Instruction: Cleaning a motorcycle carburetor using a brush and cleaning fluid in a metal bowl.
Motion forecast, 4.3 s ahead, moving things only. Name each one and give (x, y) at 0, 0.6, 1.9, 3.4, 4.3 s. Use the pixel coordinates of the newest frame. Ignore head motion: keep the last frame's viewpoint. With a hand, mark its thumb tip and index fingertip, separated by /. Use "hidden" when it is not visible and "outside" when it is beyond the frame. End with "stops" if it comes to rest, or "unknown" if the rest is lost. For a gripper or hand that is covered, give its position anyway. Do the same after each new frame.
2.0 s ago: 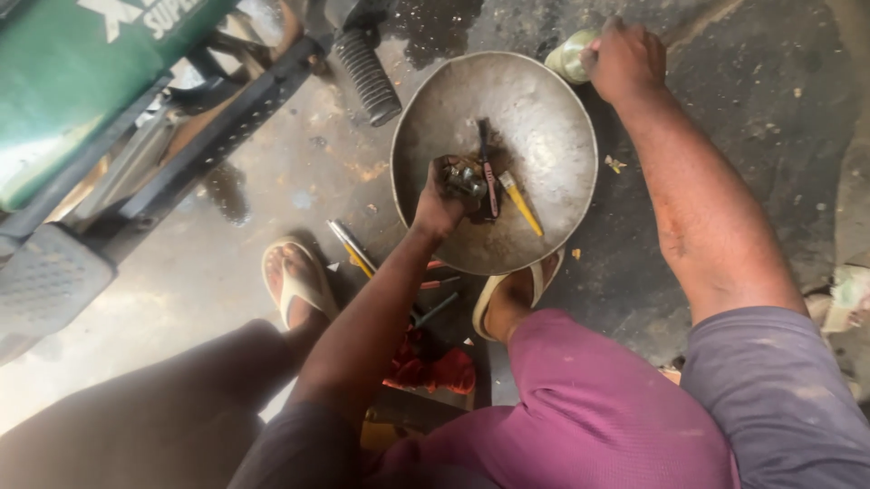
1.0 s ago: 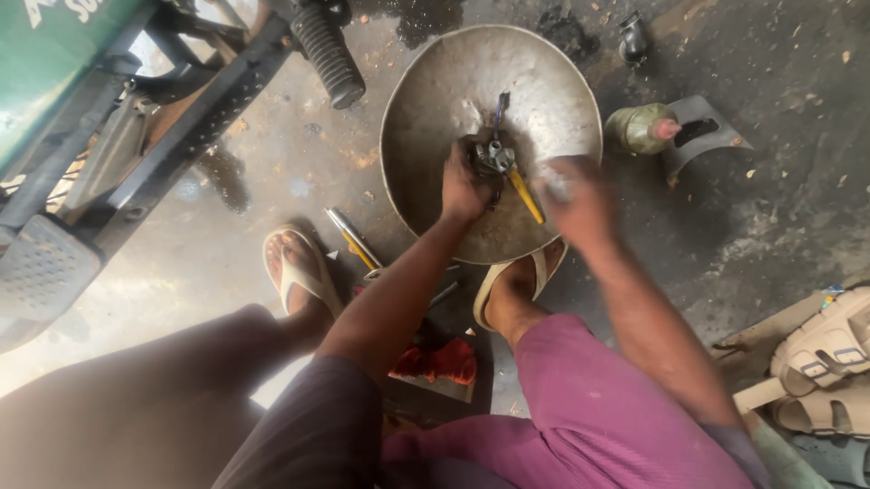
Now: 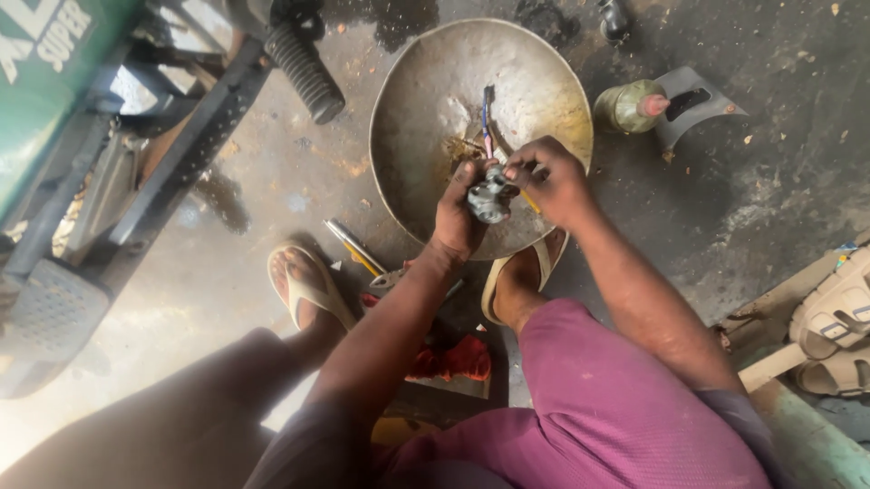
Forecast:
metal carburetor: (491, 196) (505, 198) (515, 202) (508, 233) (409, 195)
left hand: (468, 166)/(494, 163) (495, 172)/(504, 165) (484, 171)/(512, 173) (461, 161)/(513, 187) (364, 158)/(417, 168)
right hand: (509, 173)/(511, 164) (529, 162)/(530, 177) (541, 159)/(537, 176) (542, 247)/(544, 227) (725, 121)/(746, 120)

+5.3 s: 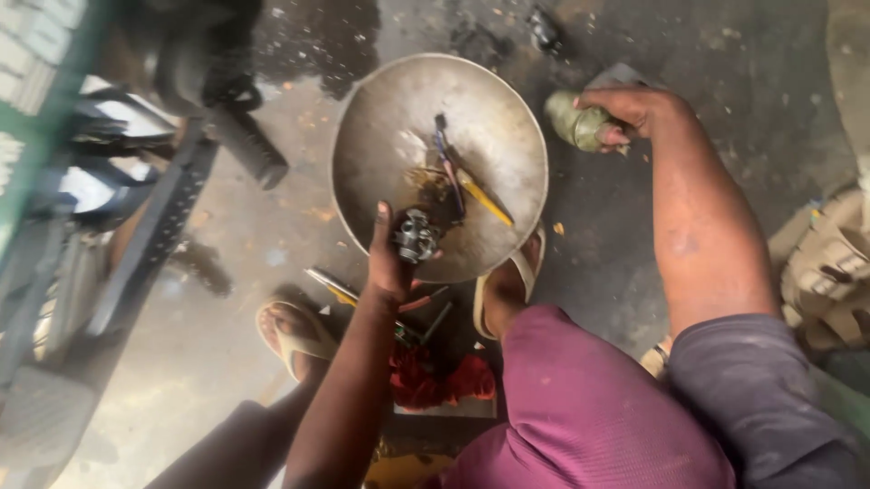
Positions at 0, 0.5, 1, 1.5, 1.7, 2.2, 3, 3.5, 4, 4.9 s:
metal carburetor: (415, 236) (435, 191) (432, 175) (434, 179) (444, 181) (443, 185) (447, 182) (451, 178) (447, 172) (438, 169)
green squeeze bottle with red nozzle: (585, 122) (580, 101) (489, 150) (468, 161) (456, 176) (458, 168) (465, 171) (500, 156) (527, 152) (538, 143)
left hand: (376, 203)/(424, 204) (399, 169)/(440, 169) (388, 157)/(435, 154) (396, 157)/(444, 157) (406, 156)/(452, 156) (416, 158)/(451, 163) (420, 154)/(450, 164) (424, 160)/(449, 158) (419, 155)/(445, 156) (402, 148)/(443, 141)
right hand: (577, 100)/(581, 124) (613, 108)/(573, 96) (501, 180)/(569, 93) (501, 180)/(514, 99) (495, 198)/(506, 102) (488, 193)/(514, 91) (494, 198)/(504, 111) (531, 184)/(571, 90) (556, 184)/(615, 78) (567, 174)/(627, 69)

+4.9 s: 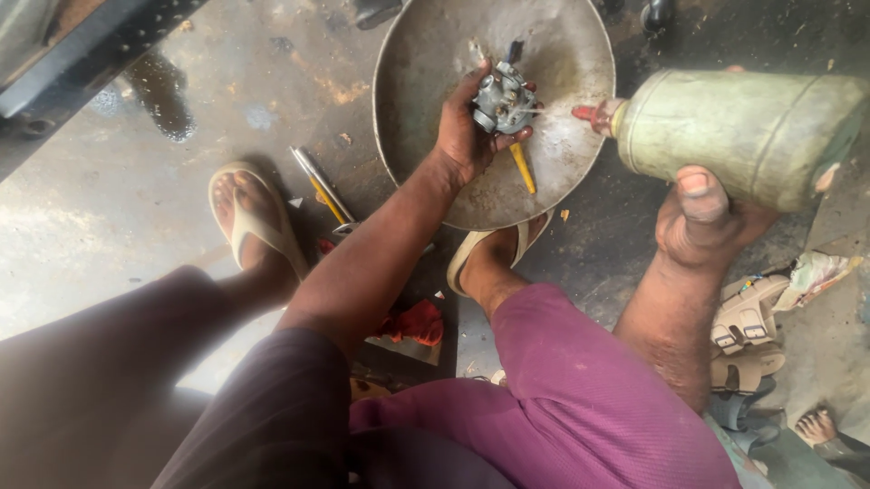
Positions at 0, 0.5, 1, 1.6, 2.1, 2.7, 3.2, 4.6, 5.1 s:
metal carburetor: (503, 103) (511, 93) (504, 91) (511, 95) (510, 97) (508, 98) (506, 114) (486, 93) (453, 109)
green squeeze bottle with red nozzle: (734, 136) (747, 136) (746, 132) (754, 134) (744, 139) (750, 134) (746, 130) (621, 240) (621, 240)
left hand: (481, 60)/(521, 75) (496, 59)/(517, 67) (480, 47)/(525, 73) (466, 43)/(524, 59) (444, 45)/(521, 59) (488, 53)/(519, 59) (481, 70)/(519, 78) (468, 74)/(464, 75) (447, 93)/(454, 87)
right hand: (693, 176)/(800, 102) (708, 180)/(784, 112) (704, 178)/(792, 115) (709, 182)/(823, 104) (686, 186)/(806, 98) (702, 186)/(787, 109) (715, 180)/(778, 115) (503, 163)/(514, 149) (452, 173)/(454, 159)

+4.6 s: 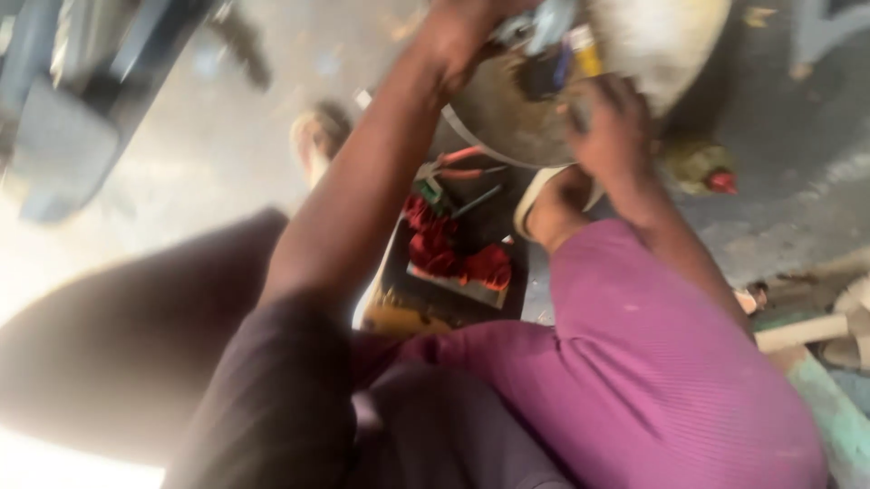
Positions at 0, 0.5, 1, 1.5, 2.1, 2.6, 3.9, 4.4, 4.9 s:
metal carburetor: (544, 23) (505, 43) (509, 51) (514, 52) (518, 70) (515, 75) (507, 65) (501, 70) (509, 57)
yellow-handled paintbrush: (586, 52) (586, 52) (619, 24) (679, 60) (591, 42) (587, 45) (587, 23) (609, 52) (601, 36)
left hand: (522, 2)/(521, 6) (494, 24)/(508, 20) (491, 20)/(508, 4) outside/(518, 21) (479, 10)/(541, 40) (480, 19)/(535, 43) (477, 16)/(505, 45) (463, 8)/(509, 32) (496, 5)/(521, 24)
right hand: (570, 108)/(583, 90) (514, 122)/(515, 106) (621, 57)/(638, 40) (634, 77)/(651, 57) (554, 76)/(569, 56) (552, 74)/(561, 60) (540, 69)/(554, 51) (584, 65)/(596, 51) (542, 72)/(553, 55)

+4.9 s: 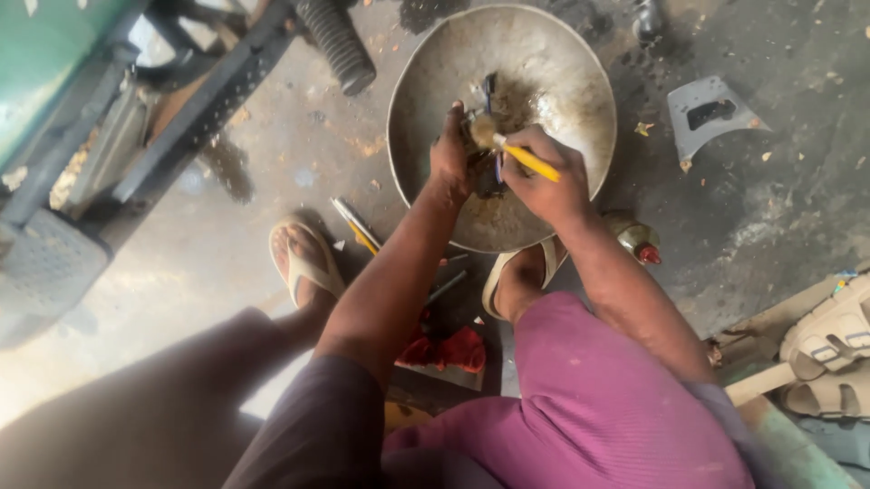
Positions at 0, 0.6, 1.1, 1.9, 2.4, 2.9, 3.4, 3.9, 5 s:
metal carburetor: (474, 139) (465, 136) (470, 136) (472, 151) (467, 159) (474, 156) (466, 144) (461, 138) (466, 127)
yellow-handled paintbrush: (521, 156) (530, 146) (548, 144) (522, 140) (537, 130) (521, 148) (522, 148) (523, 143) (535, 133)
left hand: (457, 99)/(481, 110) (442, 124)/(472, 126) (448, 112)/(475, 119) (457, 114)/(481, 115) (448, 113)/(482, 121) (447, 105)/(475, 114) (439, 109)/(470, 118) (445, 107)/(470, 117) (441, 107)/(461, 108)
right hand: (501, 154)/(507, 140) (507, 146)/(512, 133) (538, 137)/(541, 127) (507, 145)/(513, 128) (507, 143)/(514, 126) (501, 149)/(509, 138) (501, 151)/(503, 135) (500, 143)/(504, 130) (499, 132)/(505, 120)

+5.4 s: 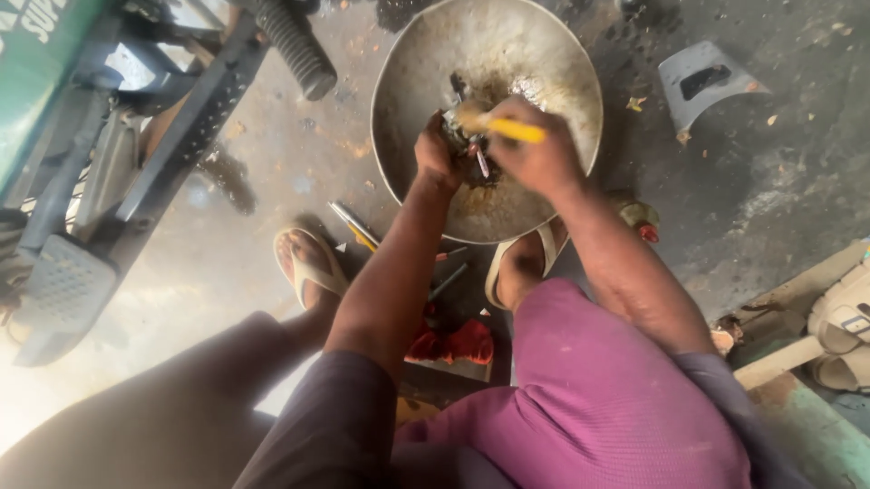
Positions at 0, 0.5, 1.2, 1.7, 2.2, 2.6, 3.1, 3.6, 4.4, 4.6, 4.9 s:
metal carburetor: (459, 128) (463, 104) (467, 104) (451, 110) (445, 110) (460, 95) (446, 96) (443, 97) (438, 99) (445, 98) (454, 104)
yellow-handled paintbrush: (506, 128) (488, 140) (482, 144) (572, 102) (549, 121) stops
pink and blue toothbrush: (473, 136) (473, 136) (473, 136) (473, 136) (482, 125) (473, 138) (473, 127) (474, 139) (448, 169) (459, 162) (371, 162)
left hand: (438, 113)/(458, 108) (432, 108)/(457, 113) (429, 100)/(466, 92) (420, 86)/(443, 84) (429, 92)/(438, 89) (432, 78)/(454, 73) (426, 92)/(450, 85) (417, 90)/(438, 83) (410, 83)/(425, 78) (406, 73)/(439, 66) (411, 73)/(453, 73)
right hand: (488, 132)/(492, 118) (483, 142)/(487, 128) (487, 144)/(488, 128) (569, 104)/(581, 91) (510, 146)/(507, 123) (533, 152)/(523, 159) (492, 141)/(482, 163) (490, 143)/(481, 161) (514, 178)/(514, 161) (527, 166)/(534, 163) (517, 148)/(521, 143)

